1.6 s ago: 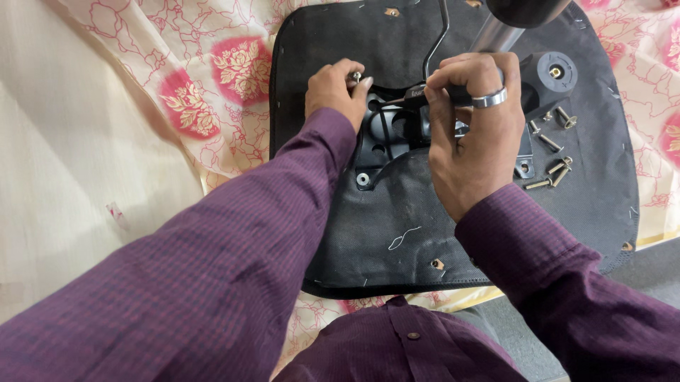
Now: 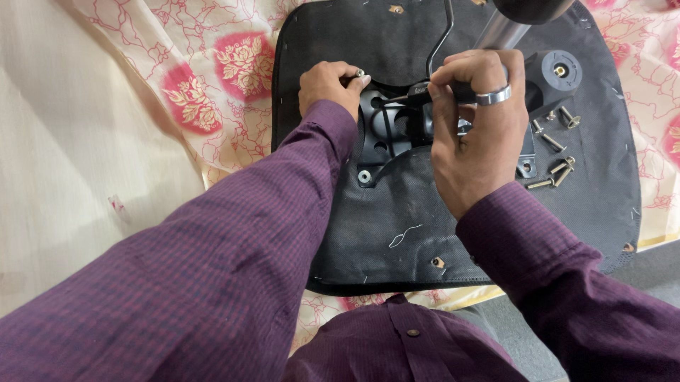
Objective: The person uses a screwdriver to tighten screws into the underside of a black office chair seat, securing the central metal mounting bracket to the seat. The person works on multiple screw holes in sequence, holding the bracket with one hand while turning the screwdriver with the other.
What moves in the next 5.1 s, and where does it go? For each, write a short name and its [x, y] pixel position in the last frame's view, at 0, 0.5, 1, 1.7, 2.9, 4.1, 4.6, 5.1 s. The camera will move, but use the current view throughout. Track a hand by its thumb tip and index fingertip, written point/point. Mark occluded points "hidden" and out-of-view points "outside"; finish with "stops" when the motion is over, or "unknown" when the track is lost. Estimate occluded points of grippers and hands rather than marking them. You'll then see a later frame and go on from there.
black-handled screwdriver: [425, 94] [425, 93] [426, 89] [423, 91] [431, 92] [534, 134] [574, 156] [612, 155]
silver metal screw: [358, 74] [355, 72] [357, 68] [357, 70] [352, 76] [410, 139] [442, 151] [456, 168]
left hand: [366, 78]/[359, 77] [366, 73]/[357, 77] [364, 73]/[358, 74] [367, 71]/[360, 72] [367, 70]/[358, 72] [422, 143]/[413, 128] [456, 161]/[448, 143] [472, 177]/[464, 157]
right hand: [437, 83]/[443, 77] [438, 85]/[446, 81] [439, 81]/[446, 81] [435, 78]/[446, 79] [441, 85]/[452, 80] [596, 123]/[658, 104] [655, 147]/outside outside

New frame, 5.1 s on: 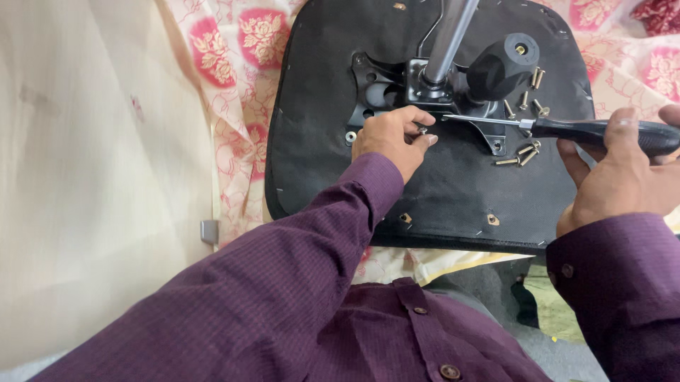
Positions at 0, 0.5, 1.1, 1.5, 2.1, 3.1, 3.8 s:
black-handled screwdriver: [557, 128] [586, 125] [620, 112] [622, 97] [602, 75] [534, 73] [552, 78]
silver metal screw: [422, 131] [445, 138] hidden hidden hidden hidden hidden
left hand: [434, 139]/[430, 122] [458, 147]/[454, 127] [489, 131]/[483, 117] [501, 118]/[496, 106] [522, 112]/[517, 96] [545, 118]/[545, 76] [559, 166]/[554, 66]
right hand: [626, 123]/[669, 110] [661, 108]/outside outside outside [651, 65]/[678, 73] [560, 97]/[571, 75] [553, 133]/[568, 59]

